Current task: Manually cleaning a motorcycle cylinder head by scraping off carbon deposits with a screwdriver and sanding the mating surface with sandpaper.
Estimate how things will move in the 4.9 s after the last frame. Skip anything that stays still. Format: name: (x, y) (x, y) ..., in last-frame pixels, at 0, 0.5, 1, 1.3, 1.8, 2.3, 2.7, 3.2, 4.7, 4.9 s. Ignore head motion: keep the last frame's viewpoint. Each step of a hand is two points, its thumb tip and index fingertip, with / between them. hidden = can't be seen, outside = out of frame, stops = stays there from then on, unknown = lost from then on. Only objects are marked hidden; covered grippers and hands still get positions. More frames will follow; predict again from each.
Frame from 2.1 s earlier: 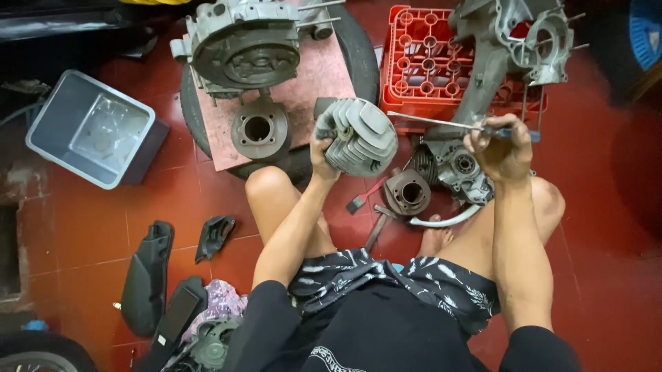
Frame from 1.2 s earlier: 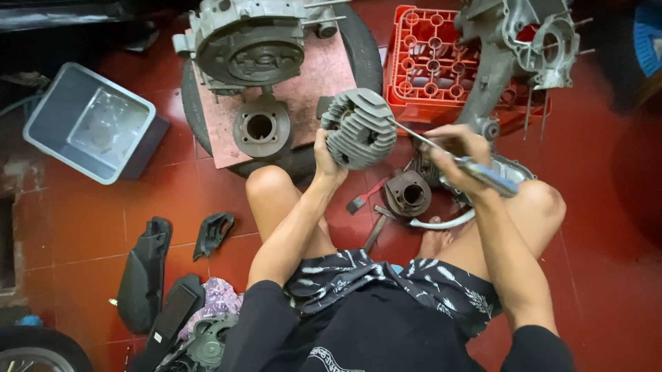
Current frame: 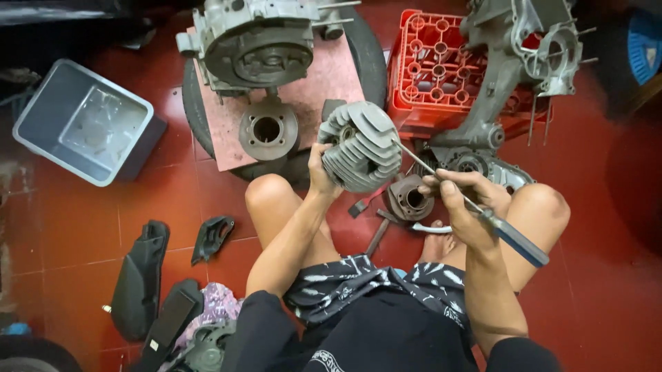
finned grey cylinder head: (360, 146) (361, 143) (365, 141) (368, 139) (367, 137) (374, 140) (368, 138) (365, 140) (369, 155) (364, 136)
long blue-handled screwdriver: (472, 204) (458, 199) (450, 185) (454, 180) (455, 185) (460, 190) (454, 188) (450, 197) (438, 202) (478, 200)
left hand: (326, 139)/(328, 155) (329, 146)/(330, 149) (333, 141)/(333, 147) (337, 137)/(338, 144) (336, 131)/(335, 146) (342, 132)/(342, 147) (337, 130)/(337, 141) (336, 137)/(341, 131) stops
right hand: (445, 182)/(439, 174) (428, 173)/(422, 166) (424, 158)/(418, 153) (428, 152)/(420, 146) (433, 159)/(425, 153) (438, 164)/(430, 158) (433, 165)/(426, 159) (430, 175)/(424, 168) (427, 186)/(411, 160) (490, 180)/(433, 155)

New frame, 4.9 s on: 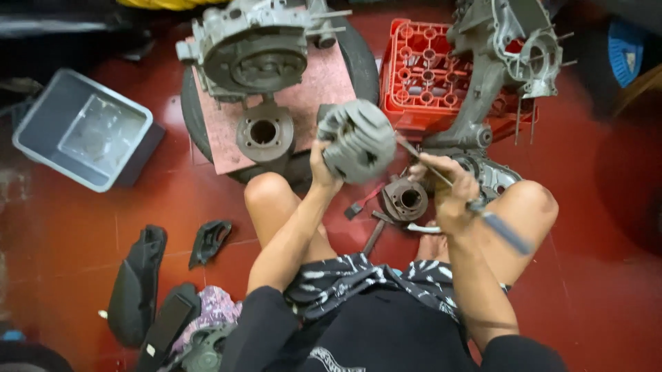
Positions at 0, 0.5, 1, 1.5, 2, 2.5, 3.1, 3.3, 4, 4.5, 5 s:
finned grey cylinder head: (357, 141) (356, 143) (360, 144) (358, 142) (351, 135) (353, 137) (342, 125) (349, 129) (352, 133) (356, 133) (362, 139)
long blue-handled screwdriver: (465, 197) (455, 187) (448, 186) (453, 185) (461, 194) (441, 187) (456, 194) (436, 190) (410, 173) (441, 181) (416, 184)
left hand: (327, 137)/(335, 138) (330, 134)/(332, 148) (335, 134)/(334, 147) (328, 135)/(329, 149) (325, 129)/(325, 144) (325, 129)/(330, 140) (318, 131)/(323, 121) (328, 133)/(328, 124) (336, 137)/(330, 128) (347, 144)/(336, 128) (352, 148)/(342, 130)
right hand: (476, 178)/(422, 157) (434, 158)/(418, 159) (420, 154)/(412, 158) (428, 151)/(415, 156) (436, 163)/(421, 168) (415, 156)/(405, 157) (439, 167)/(423, 170) (413, 157)/(400, 162) (386, 141)/(387, 157) (411, 146)/(395, 156) (387, 153)/(377, 157)

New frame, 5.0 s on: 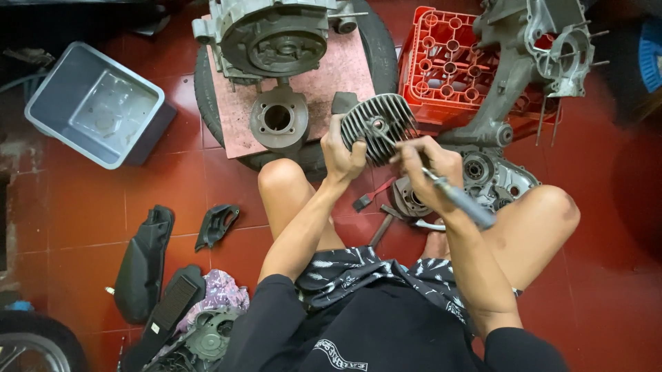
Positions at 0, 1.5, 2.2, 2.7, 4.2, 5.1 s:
finned grey cylinder head: (378, 128) (379, 130) (385, 133) (386, 134) (370, 135) (364, 147)
long blue-handled screwdriver: (434, 178) (413, 184) (415, 183) (425, 184) (477, 185) (515, 182)
left hand: (367, 137)/(357, 117) (367, 140)/(356, 118) (374, 143)/(364, 122) (374, 146)/(365, 125) (355, 133)/(364, 126) (332, 164)/(343, 151)
right hand: (405, 144)/(394, 148) (395, 143)/(378, 142) (400, 139)/(383, 144) (408, 142)/(391, 147) (468, 159)/(453, 149) (479, 148)/(435, 162)

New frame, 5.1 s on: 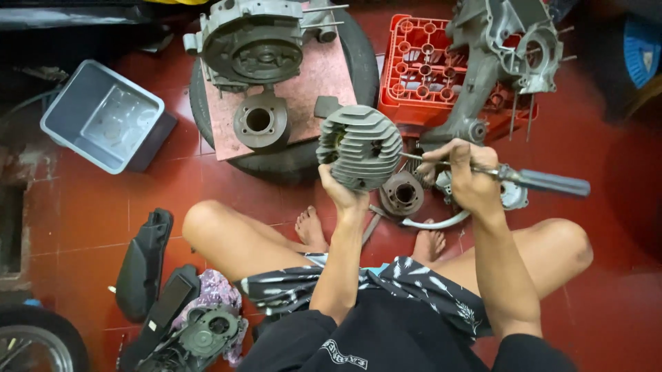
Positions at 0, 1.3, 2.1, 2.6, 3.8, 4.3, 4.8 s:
finned grey cylinder head: (359, 147) (343, 152) (343, 158) (341, 157) (344, 161) (344, 158) (339, 159)
long blue-handled screwdriver: (496, 172) (480, 171) (478, 180) (474, 182) (479, 175) (470, 170) (475, 173)
left hand: (328, 163)/(339, 151) (316, 170)/(318, 174) (323, 175)/(316, 155) (320, 173)/(314, 156) (322, 179)/(317, 163) (312, 169)/(323, 162) (310, 173)/(317, 167)
right hand: (458, 139)/(421, 156) (455, 146)/(419, 159) (442, 149)/(413, 164) (433, 154)/(404, 169) (449, 150)/(421, 167) (447, 147)/(418, 165) (460, 149)/(429, 165)

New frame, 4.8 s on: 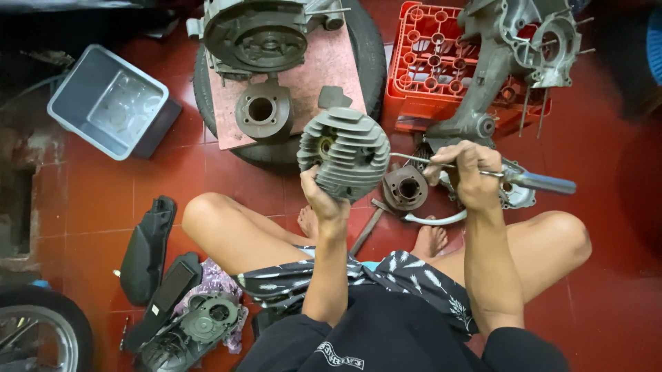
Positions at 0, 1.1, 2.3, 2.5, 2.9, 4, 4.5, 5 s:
finned grey cylinder head: (343, 153) (351, 152) (353, 153) (354, 154) (353, 153) (354, 158) (354, 160) (364, 157)
long blue-handled screwdriver: (484, 173) (479, 181) (470, 194) (479, 167) (490, 160) (492, 171) (503, 181) (480, 188)
left hand: (314, 166)/(320, 160) (334, 168)/(333, 158) (334, 167)/(331, 160) (322, 160)/(335, 165) (319, 158)/(337, 148) (324, 167)/(330, 160) (329, 173)/(328, 154) (335, 178)/(335, 160)
right hand: (469, 147)/(436, 163) (437, 145)/(415, 158) (434, 148)/(412, 162) (461, 137)/(426, 155) (500, 135)/(463, 151) (508, 145)/(465, 161) (489, 153)/(451, 168) (445, 146)/(418, 159)

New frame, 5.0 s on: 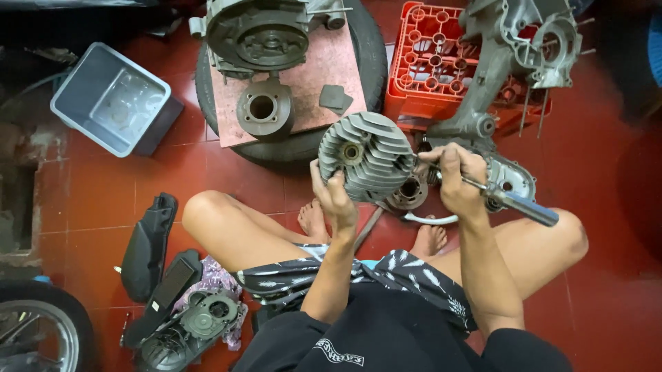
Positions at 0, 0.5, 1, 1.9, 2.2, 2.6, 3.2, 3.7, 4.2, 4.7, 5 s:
finned grey cylinder head: (365, 156) (359, 156) (361, 158) (358, 162) (338, 152) (349, 156) (338, 158) (348, 158) (358, 161) stops
long blue-handled screwdriver: (482, 187) (464, 206) (468, 205) (453, 218) (474, 206) (472, 203) (463, 196) (490, 201) (494, 188) (505, 185) (502, 186)
left hand: (336, 177)/(337, 158) (342, 173)/(331, 157) (343, 174)/(332, 157) (348, 182)/(333, 164) (316, 167)/(314, 145) (330, 169)/(332, 160) (324, 178)/(324, 168) (332, 173)/(333, 166) (334, 172)/(337, 157) (327, 171)/(331, 160) (328, 172)/(332, 162)
right hand: (447, 144)/(420, 158) (429, 155)/(405, 162) (437, 161)/(408, 168) (417, 164)/(402, 177) (441, 155)/(415, 169) (435, 154)/(407, 167) (438, 148)/(415, 161) (456, 155)/(424, 170) (450, 147)/(423, 165) (468, 149)/(440, 166) (462, 149)/(437, 167)

